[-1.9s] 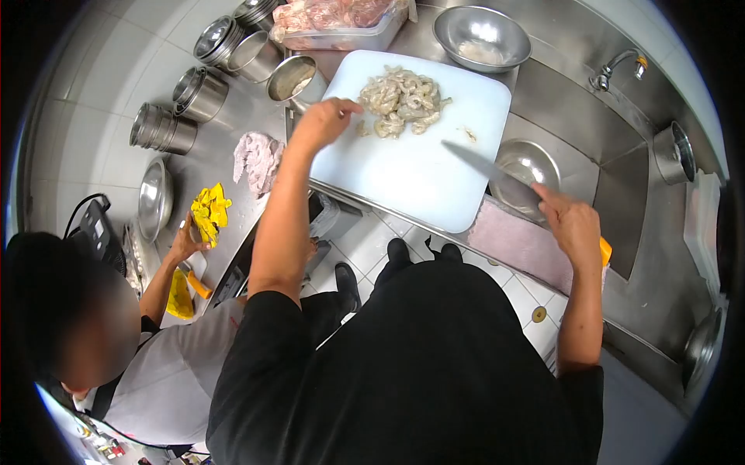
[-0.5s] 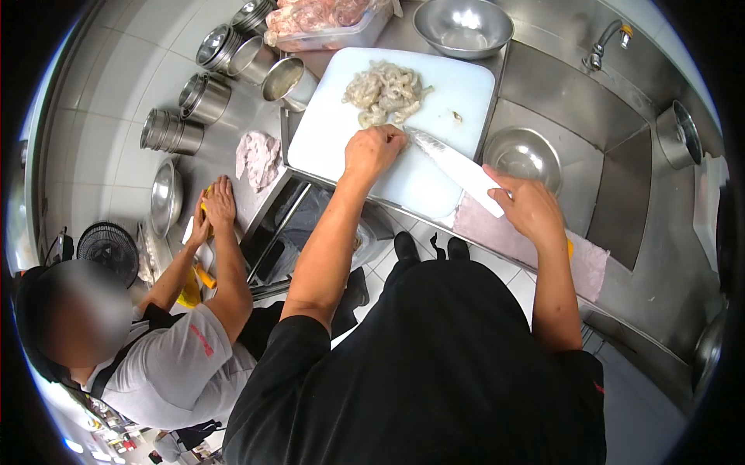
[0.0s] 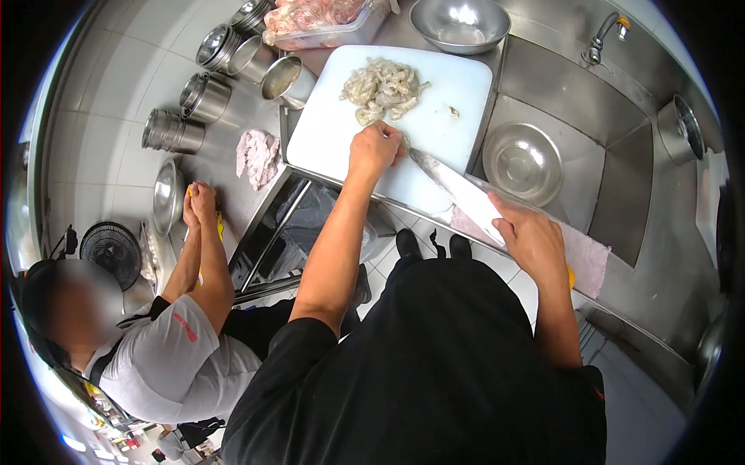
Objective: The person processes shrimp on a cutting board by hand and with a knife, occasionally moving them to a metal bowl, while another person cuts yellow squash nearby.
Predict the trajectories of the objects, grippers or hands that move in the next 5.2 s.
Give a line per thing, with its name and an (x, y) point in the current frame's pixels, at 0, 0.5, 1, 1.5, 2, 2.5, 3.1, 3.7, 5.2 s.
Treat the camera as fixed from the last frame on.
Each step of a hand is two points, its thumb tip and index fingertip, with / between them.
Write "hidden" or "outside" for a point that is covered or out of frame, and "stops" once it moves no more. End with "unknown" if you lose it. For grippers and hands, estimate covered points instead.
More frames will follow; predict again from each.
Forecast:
large knife with orange handle: (488, 216) (489, 202) (488, 202) (484, 202) (481, 193) (472, 190) (510, 172) (492, 183) (498, 191)
raw peeled shrimp: (403, 144) (403, 142) (407, 146) (405, 144) (284, 77) hidden hidden hidden hidden
raw peeled shrimp: hidden hidden hidden hidden hidden hidden (369, 124) (383, 124) (415, 142)
left hand: (397, 136)/(396, 141) (398, 136)/(399, 131) (398, 145)/(393, 142) (398, 151)/(392, 144) (294, 85)/(292, 83) (364, 112)/(360, 103) (360, 115)/(360, 116) (377, 128)/(378, 122) (415, 136)/(411, 136)
right hand: (499, 222)/(493, 197) (502, 208)/(497, 185) (500, 206)/(496, 183) (496, 209)/(492, 184) (500, 212)/(500, 185) (493, 200)/(482, 176) (530, 186)/(515, 163) (512, 185)/(491, 162) (508, 194)/(502, 173)

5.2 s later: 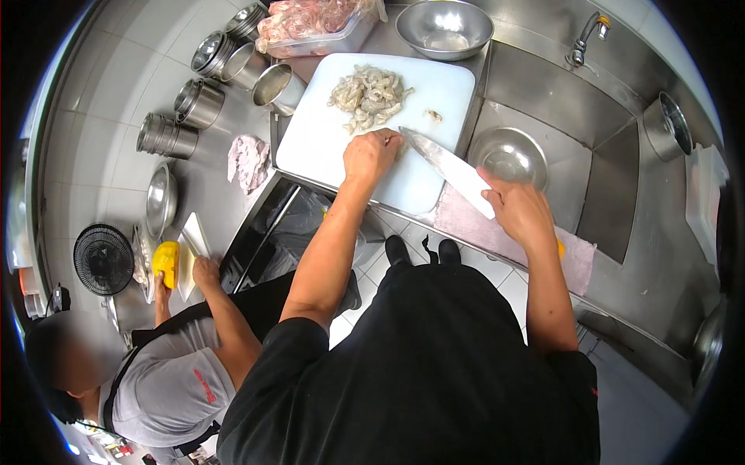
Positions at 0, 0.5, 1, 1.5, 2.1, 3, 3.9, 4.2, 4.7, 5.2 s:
large knife with orange handle: (478, 191) (487, 229) (490, 206) (484, 203) (474, 181) (470, 182) (465, 203) (468, 212) (468, 202) (466, 199)
raw peeled shrimp: hidden hidden hidden hidden hidden (383, 134) (383, 143) (383, 142) (378, 139) (369, 144)
left hand: (399, 141)/(395, 140) (395, 141)/(393, 145) (393, 144)/(396, 131) (397, 152)/(392, 148) (312, 97)/(313, 98) (380, 133)/(379, 127) (381, 140)/(377, 142) (379, 142)/(376, 140) (381, 142)/(379, 138) (375, 148)/(369, 147)
right hand: (488, 193)/(482, 174) (500, 234)/(494, 213) (498, 209)/(494, 187) (497, 212)/(492, 187) (493, 192)/(482, 172) (483, 187)/(478, 168) (476, 206)/(469, 184) (483, 217)/(475, 198) (479, 205)/(471, 184) (479, 204)/(472, 183)

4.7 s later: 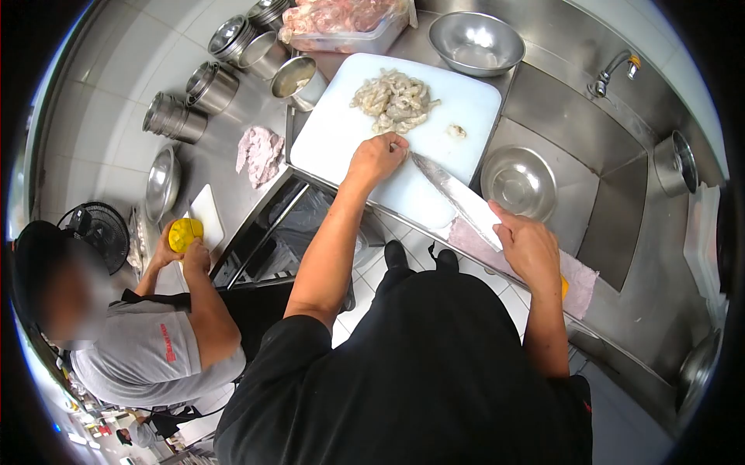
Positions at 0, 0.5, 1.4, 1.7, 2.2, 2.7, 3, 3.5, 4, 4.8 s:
large knife with orange handle: (488, 222) (486, 219) (509, 226) (496, 189) (493, 200) (489, 217) (489, 240) (497, 225) (494, 225) (513, 209)
raw peeled shrimp: hidden hidden (377, 128) (387, 137) (416, 145) (413, 151) (414, 154) (415, 152) (391, 147) hidden
left hand: (404, 151)/(401, 146) (397, 157)/(390, 155) (373, 131)/(365, 124) (382, 137)/(386, 127) (412, 145)/(409, 140) (413, 145)/(407, 144) (410, 146)/(408, 147) (409, 149)/(415, 136) (398, 149)/(392, 144) (419, 131)/(414, 129)
right hand: (499, 226)/(492, 204) (498, 226)/(493, 204) (525, 239)/(521, 215) (507, 193)/(502, 174) (505, 204)/(501, 185) (501, 221)/(496, 202) (501, 246)/(496, 225) (510, 232)/(506, 212) (507, 232)/(504, 211) (527, 221)/(528, 197)

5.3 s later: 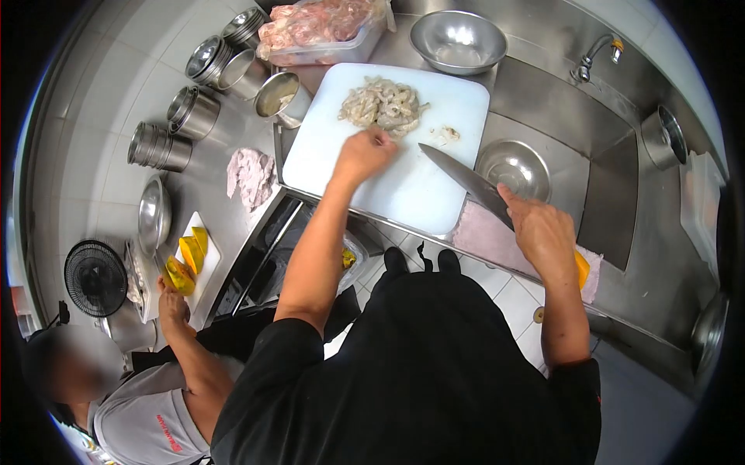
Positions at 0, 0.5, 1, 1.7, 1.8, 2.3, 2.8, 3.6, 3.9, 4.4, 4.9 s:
large knife with orange handle: (501, 206) (520, 184) (502, 209) (517, 216) (504, 211) (492, 209) (479, 199) (489, 225) (491, 217) (489, 216) (483, 221)
raw peeled shrimp: (380, 138) (312, 102) stops
raw peeled shrimp: hidden hidden (397, 132) (403, 153) (403, 152) (395, 152) (396, 154) (393, 157) (390, 152) (354, 130) hidden
left hand: (387, 145)/(382, 144) (364, 120)/(365, 112) (392, 141)/(392, 135) (401, 153)/(400, 148) (403, 153)/(401, 151) (395, 152)/(389, 149) (397, 156)/(390, 154) (392, 157)/(386, 158) (394, 155)/(385, 150) (367, 129)/(367, 126) (367, 126)/(365, 122)
right hand: (519, 215)/(505, 189) (542, 194)/(527, 169) (521, 214)/(502, 191) (532, 222)/(528, 199) (519, 219)/(513, 196) (503, 212)/(496, 191) (489, 199)/(480, 180) (501, 226)/(493, 203) (502, 218)/(494, 197) (500, 218)/(492, 198) (499, 229)/(491, 208)

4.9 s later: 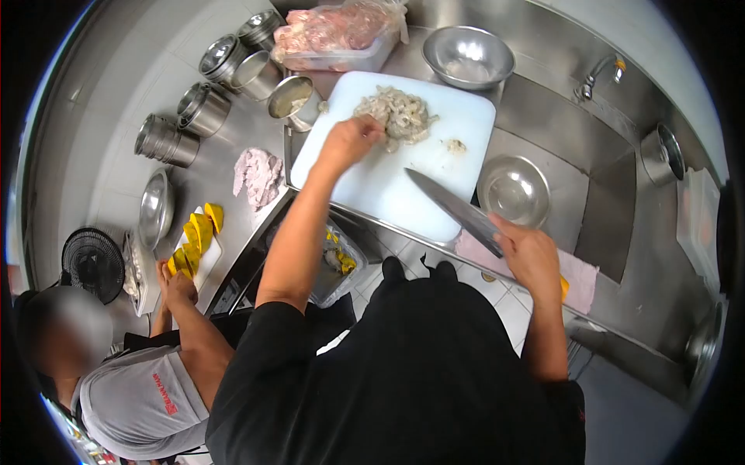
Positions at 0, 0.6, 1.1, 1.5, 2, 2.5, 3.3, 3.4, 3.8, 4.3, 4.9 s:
large knife with orange handle: (485, 229) (496, 229) (509, 219) (492, 207) (497, 239) (501, 233) (500, 233) (499, 232) (503, 224) (506, 211) (494, 214)
raw peeled shrimp: (382, 135) (371, 155) (415, 163) (415, 164) (413, 172) (416, 169) (375, 156) (360, 140) (292, 94) hidden hidden
raw peeled shrimp: hidden hidden hidden hidden hidden hidden hidden hidden hidden (383, 138) (407, 159)
left hand: (378, 134)/(376, 129) (378, 149)/(384, 146) (413, 159)/(409, 152) (413, 164)/(410, 163) (412, 167)/(409, 171) (411, 167)/(408, 171) (389, 155)/(389, 150) (359, 134)/(358, 130) (288, 85)/(284, 82) (385, 139)/(379, 139) (408, 158)/(404, 155)
right hand: (501, 237)/(493, 217) (516, 234)/(506, 217) (523, 224)/(519, 205) (502, 209)/(496, 193) (510, 242)/(504, 224) (513, 236)/(508, 217) (511, 236)/(506, 217) (510, 237)/(506, 218) (518, 234)/(512, 214) (520, 218)/(512, 199) (503, 217)/(500, 201)

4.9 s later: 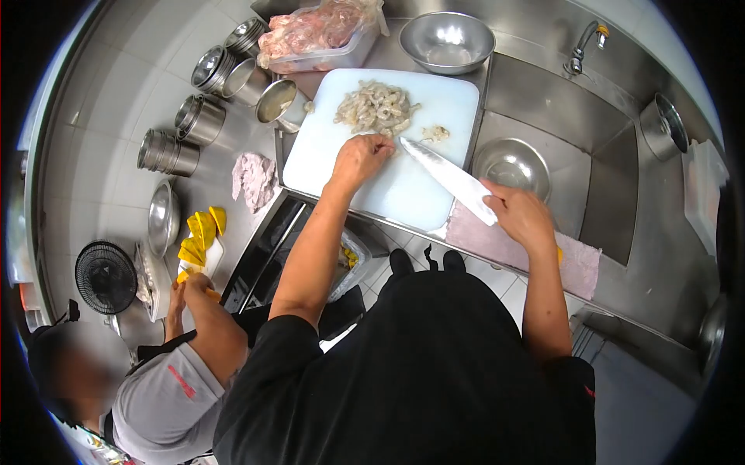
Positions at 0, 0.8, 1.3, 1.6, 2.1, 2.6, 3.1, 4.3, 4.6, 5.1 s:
large knife with orange handle: (480, 198) (475, 208) (484, 230) (483, 219) (482, 219) (466, 216) (493, 191) (500, 197) (506, 193) (492, 198)
raw peeled shrimp: (390, 150) (392, 159) (391, 160) (393, 160) (374, 159) (282, 104) hidden hidden hidden hidden
raw peeled shrimp: hidden hidden hidden hidden hidden hidden hidden (380, 132) (389, 157) (399, 158)
left hand: (390, 149)/(387, 146) (389, 154)/(384, 157) (386, 154)/(385, 154) (390, 161)/(394, 144) (369, 162)/(364, 158) (273, 96)/(270, 93) (312, 104)/(307, 96) (379, 135)/(375, 128) (388, 159)/(390, 156) (394, 156)/(393, 150)
right hand: (489, 200)/(487, 184) (484, 208)/(477, 191) (498, 228)/(492, 211) (497, 219)/(491, 202) (494, 220)/(488, 204) (485, 224)/(474, 202) (512, 202)/(501, 180) (520, 203)/(505, 186) (523, 197)/(511, 179) (502, 201)/(496, 183)

